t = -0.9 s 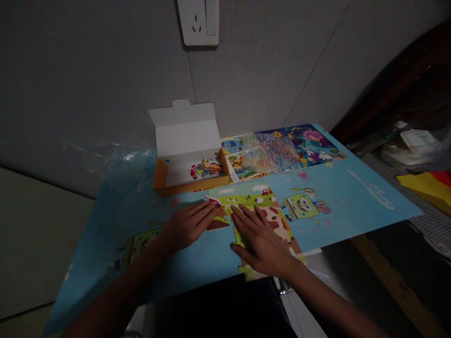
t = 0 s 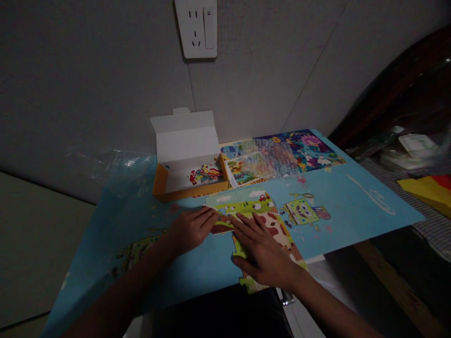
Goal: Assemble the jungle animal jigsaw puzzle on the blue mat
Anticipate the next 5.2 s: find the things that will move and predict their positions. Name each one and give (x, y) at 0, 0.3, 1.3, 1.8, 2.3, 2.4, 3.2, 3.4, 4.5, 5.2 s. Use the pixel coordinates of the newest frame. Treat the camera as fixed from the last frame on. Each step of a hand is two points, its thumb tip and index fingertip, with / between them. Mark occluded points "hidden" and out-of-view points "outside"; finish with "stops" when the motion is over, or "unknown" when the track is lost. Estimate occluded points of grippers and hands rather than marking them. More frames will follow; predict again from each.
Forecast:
puzzle pieces with farmer and barn: (219, 220) (219, 209) (222, 204) (224, 202) (226, 201) (215, 188) (180, 180) stops
puzzle pieces with cow's head: (245, 238) (245, 238) (245, 238) (245, 238) (245, 238) (245, 238) (245, 238) (241, 235) (235, 239) (233, 231)
left hand: (210, 222)/(219, 214) (209, 209)/(218, 201) unknown
right hand: (237, 260)/(228, 228) (238, 258)/(228, 228) (236, 256)/(227, 229) (238, 258)/(226, 229) (236, 257)/(227, 224) (236, 258)/(226, 225) (254, 228)/(251, 206) (258, 222)/(252, 203) (247, 241)/(244, 218) (247, 241)/(244, 217)

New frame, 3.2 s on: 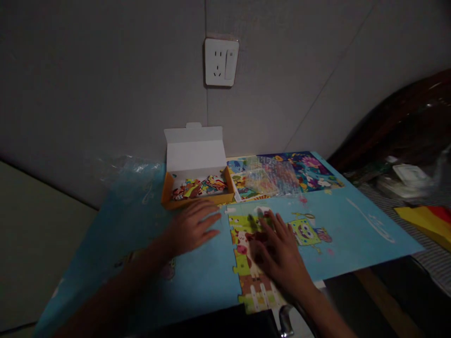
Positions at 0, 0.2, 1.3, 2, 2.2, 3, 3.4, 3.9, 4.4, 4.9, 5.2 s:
puzzle pieces with cow's head: (242, 253) (244, 250) (237, 252) (235, 245) (235, 247) (235, 233) (235, 228) (234, 222) (236, 217) (234, 216) (232, 215)
puzzle pieces with cow's spotted body: (261, 252) (261, 252) (261, 252) (261, 252) (261, 252) (261, 252) (261, 252) (261, 252) (261, 252) (261, 261) (257, 260)
farm puzzle edge strip: (278, 250) (278, 250) (278, 250) (278, 250) (278, 250) (278, 250) (278, 250) (278, 250) (278, 250) (273, 260) (269, 259)
left hand: (215, 229)/(220, 216) (250, 317)/(257, 264) (233, 294)/(243, 280) (233, 268)/(240, 261) (236, 276)/(243, 263) (232, 248)/(243, 239) (230, 235)/(242, 224) (233, 232)/(243, 219) (239, 229)/(244, 215) (236, 223)/(241, 204) (230, 222)/(240, 204)
right hand: (257, 243)/(255, 221) (261, 238)/(256, 218) (250, 257)/(248, 232) (250, 256)/(247, 231) (250, 256)/(248, 231) (253, 255)/(247, 230) (252, 255)/(248, 231) (251, 255)/(247, 230) (250, 256)/(246, 233) (250, 260)/(245, 234) unknown

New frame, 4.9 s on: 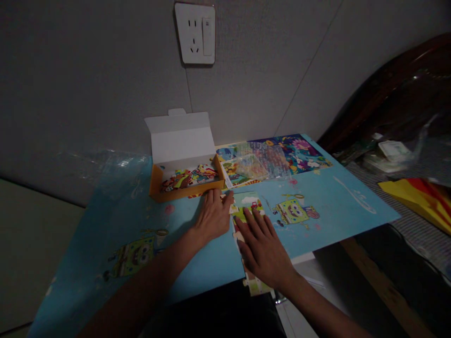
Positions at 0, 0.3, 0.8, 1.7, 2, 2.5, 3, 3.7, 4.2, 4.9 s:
puzzle pieces with cow's head: (225, 203) (224, 202) (221, 201) (219, 196) (177, 172) (174, 178) stops
puzzle pieces with cow's spotted body: (247, 241) (244, 241) (244, 241) (244, 241) (244, 241) (244, 241) (237, 241) (241, 236) (242, 232) (241, 226)
left hand: (227, 210)/(231, 191) (221, 209)/(230, 191) (220, 210)/(226, 186) (216, 200)/(220, 176) (179, 172)/(169, 150) (272, 303)/(266, 298) (260, 283)/(260, 282) (240, 262)/(247, 258) (241, 253)/(245, 244) (240, 253)/(249, 244)

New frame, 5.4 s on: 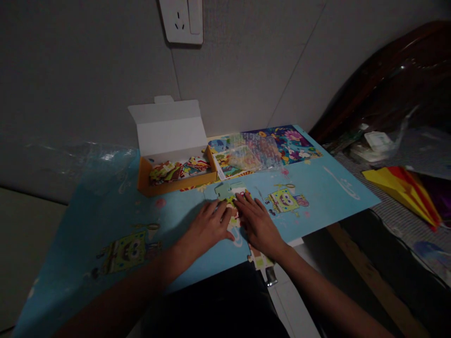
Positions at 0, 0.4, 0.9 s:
left hand: (231, 232)/(231, 211) (228, 214)/(232, 206) (222, 200)/(226, 191)

